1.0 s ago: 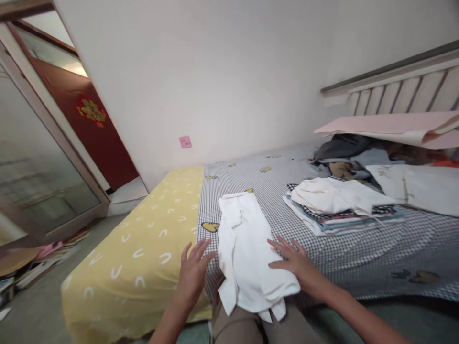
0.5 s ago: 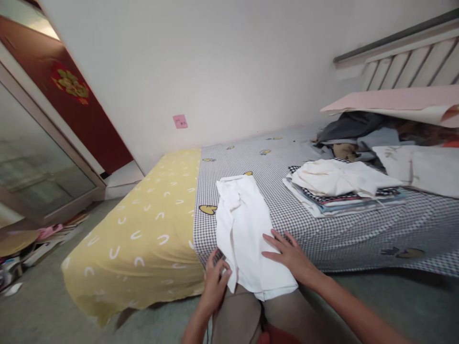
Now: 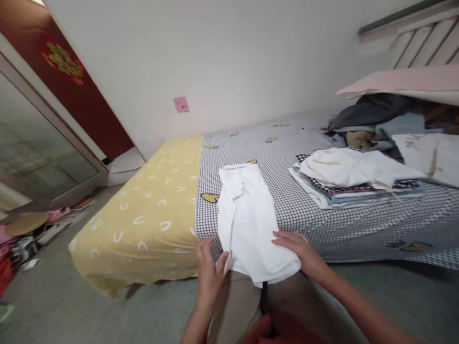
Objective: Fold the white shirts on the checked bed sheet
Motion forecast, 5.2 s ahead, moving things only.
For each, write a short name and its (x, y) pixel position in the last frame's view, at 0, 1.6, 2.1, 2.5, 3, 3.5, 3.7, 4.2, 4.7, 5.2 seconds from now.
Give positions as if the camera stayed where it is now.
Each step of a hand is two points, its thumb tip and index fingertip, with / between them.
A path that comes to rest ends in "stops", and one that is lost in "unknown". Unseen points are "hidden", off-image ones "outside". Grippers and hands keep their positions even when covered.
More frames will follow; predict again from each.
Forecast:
white shirt: (250, 226) (252, 234) (258, 239) (257, 236) (251, 234) (249, 217) (251, 206) (244, 188) (240, 192) (243, 188)
right hand: (283, 249)/(272, 242) (234, 185)/(237, 186) (254, 187)/(256, 179) (293, 227)/(277, 220) (274, 243)/(264, 241) (275, 239)/(270, 244) (267, 208)/(263, 209) (253, 175)/(254, 174) (232, 175)/(231, 165) (239, 200)/(237, 184)

